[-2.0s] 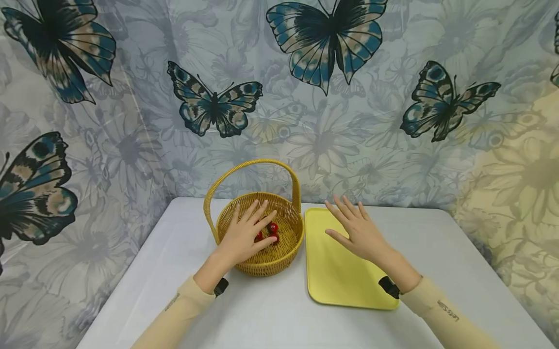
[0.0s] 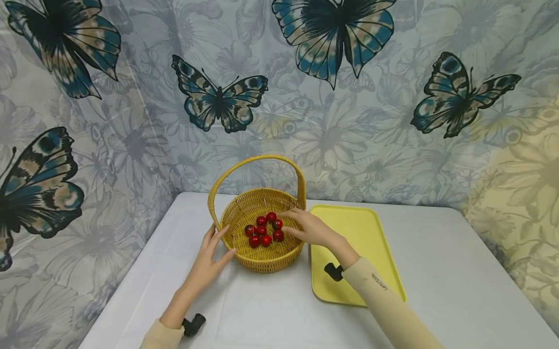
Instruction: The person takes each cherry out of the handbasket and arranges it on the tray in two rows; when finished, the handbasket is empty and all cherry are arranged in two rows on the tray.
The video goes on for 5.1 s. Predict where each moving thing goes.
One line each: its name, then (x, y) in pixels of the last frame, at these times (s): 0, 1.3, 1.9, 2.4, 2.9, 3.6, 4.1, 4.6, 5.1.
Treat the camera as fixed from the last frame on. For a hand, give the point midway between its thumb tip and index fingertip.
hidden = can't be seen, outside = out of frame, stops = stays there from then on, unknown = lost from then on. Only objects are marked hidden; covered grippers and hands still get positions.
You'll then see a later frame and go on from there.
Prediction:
red cherry: (279, 236) (277, 235) (278, 235) (279, 232) (280, 227) (297, 217) (315, 213) (329, 217) (333, 225)
right hand: (287, 223) (284, 237) (284, 238) (284, 234) (286, 230) (303, 218) (323, 214) (335, 216) (340, 225)

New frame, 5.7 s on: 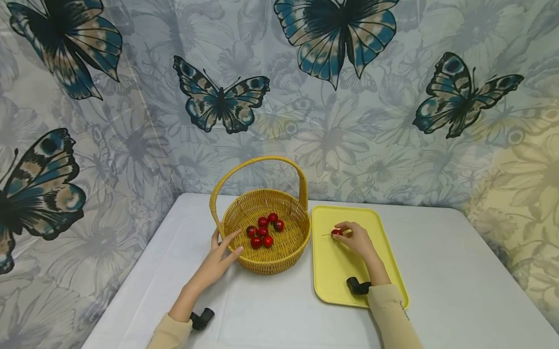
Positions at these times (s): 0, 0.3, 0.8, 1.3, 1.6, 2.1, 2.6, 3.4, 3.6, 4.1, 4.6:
right hand: (343, 232) (343, 234) (342, 236) (340, 235) (341, 235) (341, 227) (329, 223) (299, 232) (294, 232) (282, 229) (276, 233)

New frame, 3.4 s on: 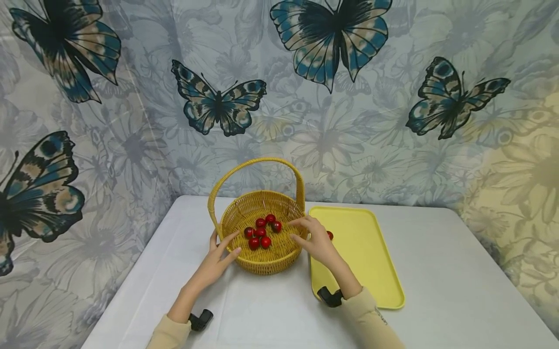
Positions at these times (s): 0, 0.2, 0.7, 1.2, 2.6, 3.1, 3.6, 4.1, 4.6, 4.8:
red cherry: (266, 242) (266, 242) (266, 242) (266, 242) (266, 243) (263, 236) (263, 231) (268, 229) (281, 230) (289, 231)
right hand: (296, 232) (291, 232) (279, 230) (273, 234) (272, 245) (268, 237) (270, 233) (274, 231) (288, 232) (296, 234)

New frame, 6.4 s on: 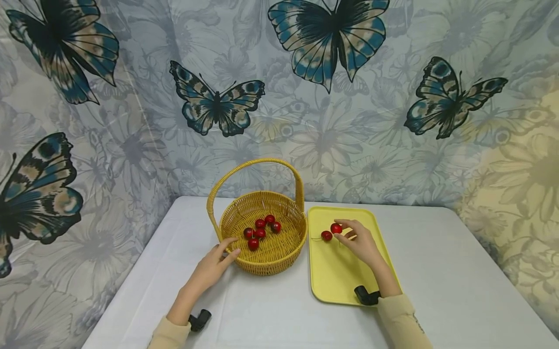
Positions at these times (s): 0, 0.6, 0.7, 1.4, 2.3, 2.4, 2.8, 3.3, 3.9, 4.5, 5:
right hand: (343, 230) (349, 229) (350, 230) (349, 231) (348, 232) (348, 232) (345, 231) (344, 235) (343, 233) (334, 224) (312, 223)

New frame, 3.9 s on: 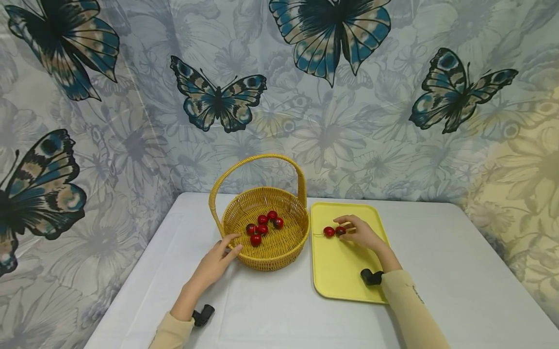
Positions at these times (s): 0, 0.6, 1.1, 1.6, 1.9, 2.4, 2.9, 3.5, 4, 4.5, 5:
right hand: (346, 230) (336, 221) (314, 219) (288, 223) (276, 228) (266, 234) (265, 239) (264, 244) (263, 242) (263, 240) (269, 234)

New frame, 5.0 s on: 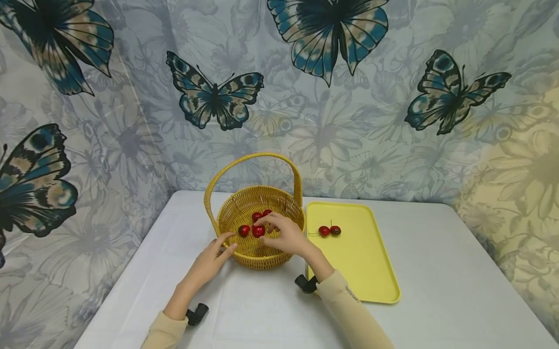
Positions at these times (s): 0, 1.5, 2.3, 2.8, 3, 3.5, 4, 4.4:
red cherry: (259, 231) (314, 225) (345, 225) (351, 231) (352, 232) (348, 232) stops
right hand: (265, 233) (321, 228) (353, 227) (360, 233) (361, 233) (357, 232) stops

